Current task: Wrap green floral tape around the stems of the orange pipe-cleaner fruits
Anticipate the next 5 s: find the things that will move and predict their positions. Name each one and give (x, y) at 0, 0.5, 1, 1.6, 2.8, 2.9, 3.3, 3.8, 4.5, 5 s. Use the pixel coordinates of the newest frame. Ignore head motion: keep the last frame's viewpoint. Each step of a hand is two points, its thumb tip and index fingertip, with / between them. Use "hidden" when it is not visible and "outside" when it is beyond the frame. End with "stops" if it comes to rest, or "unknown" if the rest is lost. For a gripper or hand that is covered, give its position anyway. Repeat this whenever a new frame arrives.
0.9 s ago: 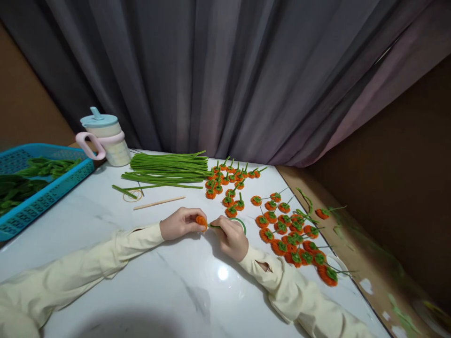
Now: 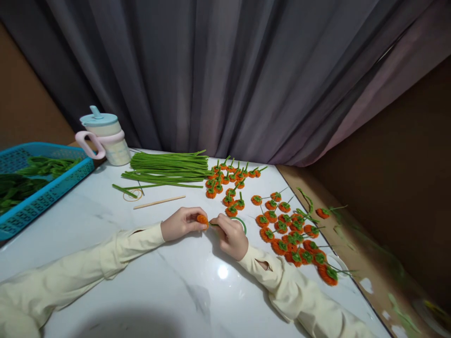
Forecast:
orange pipe-cleaner fruit with green stem: (202, 220) (202, 222) (201, 221) (198, 232) (198, 234) (198, 234) (196, 229) (196, 230) (195, 225) (197, 238)
left hand: (208, 228)/(205, 223) (207, 221)/(205, 224) (205, 219)/(205, 224) (201, 248)/(205, 239) (202, 236)/(202, 237) (202, 237)/(201, 239) (203, 233)/(198, 237) (205, 241)/(203, 241) (210, 237)/(205, 226) (199, 234)/(196, 246)
right hand: (217, 226)/(209, 228) (215, 231)/(206, 222) (217, 231)/(205, 222) (205, 236)/(207, 236) (205, 234)/(205, 236) (204, 234)/(205, 236) (204, 235)/(205, 234) (205, 235)/(208, 238) (210, 228)/(206, 232) (211, 240)/(201, 240)

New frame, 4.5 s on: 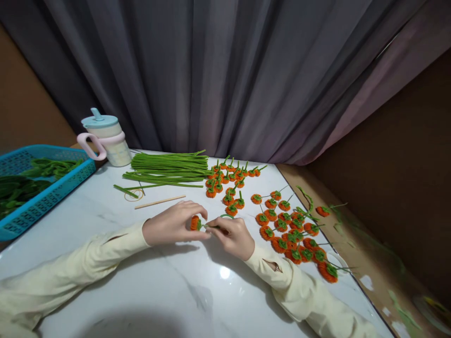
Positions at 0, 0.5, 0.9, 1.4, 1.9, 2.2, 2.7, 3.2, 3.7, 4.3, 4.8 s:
orange pipe-cleaner fruit with green stem: (196, 223) (198, 236) (188, 248) hidden hidden hidden hidden hidden hidden hidden hidden
left hand: (211, 235)/(205, 224) (200, 232)/(197, 244) (197, 237)/(188, 249) (195, 235)/(193, 246) (200, 241)/(191, 247) (198, 239)/(190, 248) (191, 245)/(187, 253) (189, 242)/(187, 251) (203, 245)/(187, 242) (200, 230)/(197, 237) (199, 229)/(195, 235)
right hand: (210, 226)/(207, 230) (212, 238)/(202, 238) (210, 243)/(201, 237) (209, 235)/(200, 238) (208, 243)/(200, 239) (207, 238)/(198, 244) (205, 248)/(196, 243) (207, 246)/(198, 242) (208, 243)/(199, 240) (212, 240)/(202, 233) (211, 235)/(202, 230)

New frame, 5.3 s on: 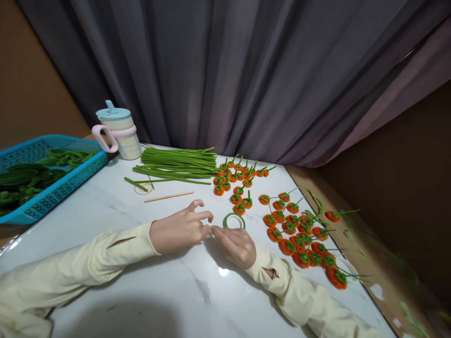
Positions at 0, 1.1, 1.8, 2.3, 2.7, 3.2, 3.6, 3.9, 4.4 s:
left hand: (204, 227)/(200, 235) (213, 228)/(204, 228) (208, 219)/(204, 228) (209, 218)/(205, 226) (212, 222)/(207, 232) (202, 218)/(205, 229) (214, 221)/(203, 244) (216, 209)/(210, 231) (208, 223)/(201, 232)

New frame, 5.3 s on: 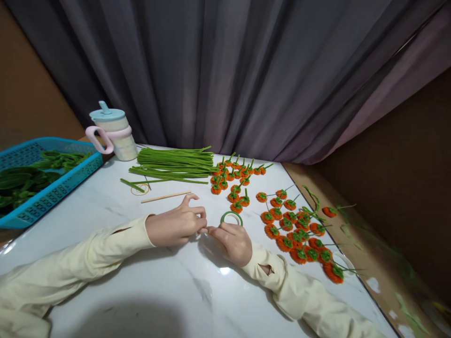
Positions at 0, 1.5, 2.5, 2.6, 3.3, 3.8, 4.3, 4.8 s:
orange pipe-cleaner fruit with green stem: hidden hidden (182, 264) (182, 265) (186, 234) (207, 228) (206, 245) (206, 245)
green floral tape roll: (231, 222) (231, 222) (220, 245) (221, 246) (216, 246) (221, 246) stops
left hand: (201, 226)/(199, 233) (210, 229)/(202, 232) (219, 251)/(203, 266) (221, 255)/(203, 268) (206, 214)/(198, 228) (213, 208)/(228, 204) (217, 220)/(219, 225) (212, 226)/(208, 232)
right hand: (216, 234)/(208, 232) (210, 229)/(211, 224) (220, 263)/(208, 233) (224, 266)/(208, 236) (221, 262)/(207, 236) (210, 241)/(199, 218) (210, 244)/(211, 246) (208, 258)/(200, 246)

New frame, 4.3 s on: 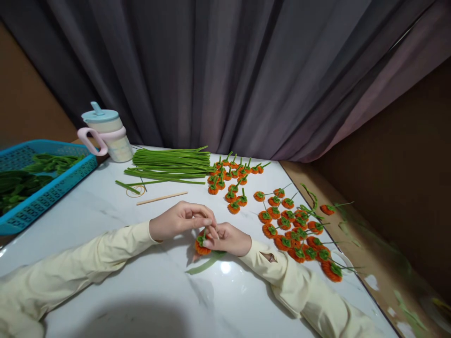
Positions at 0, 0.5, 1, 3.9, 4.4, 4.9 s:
left hand: (212, 221)/(215, 226) (208, 227)/(204, 233) (199, 237)/(183, 241) unknown
right hand: (206, 245)/(207, 247) (204, 260)/(197, 247) (203, 262)/(198, 248) unknown

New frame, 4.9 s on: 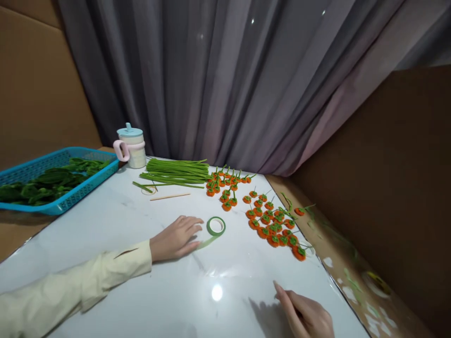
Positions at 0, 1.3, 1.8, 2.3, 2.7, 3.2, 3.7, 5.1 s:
green floral tape roll: (216, 225) (220, 249) (219, 248) (220, 254) (221, 257) (221, 257) hidden hidden
orange pipe-cleaner fruit with green stem: (226, 206) (226, 206) (226, 206) (226, 206) (226, 206) (206, 210) (189, 227) (199, 234)
strip of green floral tape: (204, 244) (195, 271) (194, 267) (195, 278) (194, 274) (193, 274) (190, 252) (207, 237)
left hand: (199, 241)/(201, 235) (208, 248)/(225, 242) (202, 252)/(222, 254) (207, 255)/(225, 245) (226, 221)/(226, 208) (213, 220)/(211, 214) (204, 235)/(202, 231) (204, 242)/(201, 234)
right hand: (276, 294)/(272, 308) (214, 272)/(204, 263) (214, 286)/(204, 289) (213, 291)/(203, 296) (211, 292)/(204, 299) (207, 295)/(205, 301) (194, 273)/(199, 270) (210, 243)/(209, 242)

